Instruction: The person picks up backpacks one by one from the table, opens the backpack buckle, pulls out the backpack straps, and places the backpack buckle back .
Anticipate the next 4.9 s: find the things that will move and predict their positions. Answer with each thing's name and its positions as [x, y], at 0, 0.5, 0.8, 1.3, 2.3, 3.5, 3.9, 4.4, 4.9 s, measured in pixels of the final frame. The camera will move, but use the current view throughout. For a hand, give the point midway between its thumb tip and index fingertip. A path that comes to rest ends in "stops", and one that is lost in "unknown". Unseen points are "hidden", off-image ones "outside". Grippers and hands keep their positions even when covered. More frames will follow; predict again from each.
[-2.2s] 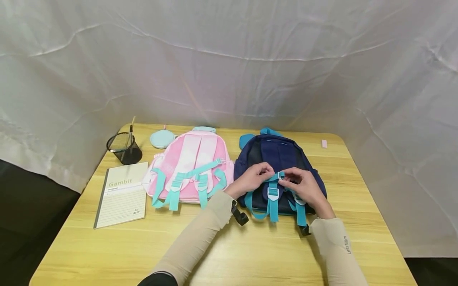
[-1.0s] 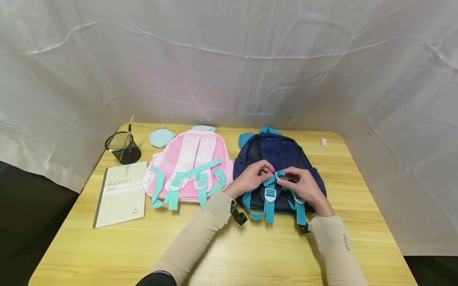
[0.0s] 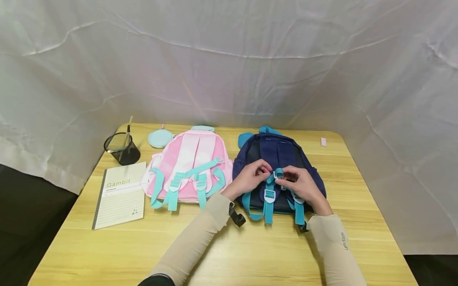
right hand: [277, 177] [278, 175] [278, 173] [276, 178] [279, 178] [274, 170] stops

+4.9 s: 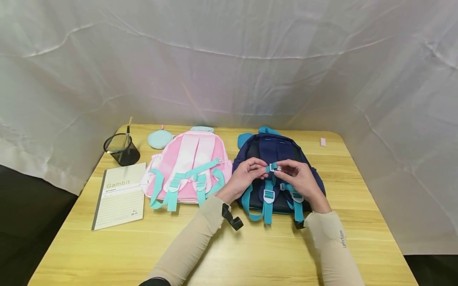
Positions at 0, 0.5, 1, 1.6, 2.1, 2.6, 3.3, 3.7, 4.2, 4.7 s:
navy backpack's teal chest strap with white buckle: [273, 168] [273, 168] [273, 167] [272, 166] [268, 165] [266, 165] [259, 164] [255, 164] [252, 165] [251, 168]
left hand: [267, 167] [269, 167] [272, 168] [270, 165] [265, 162] [263, 162] [254, 159] [250, 160] [247, 160] [247, 163]
right hand: [276, 169] [276, 170] [277, 170] [273, 174] [275, 177] [276, 177] [279, 175] [287, 173] [297, 171] [299, 173]

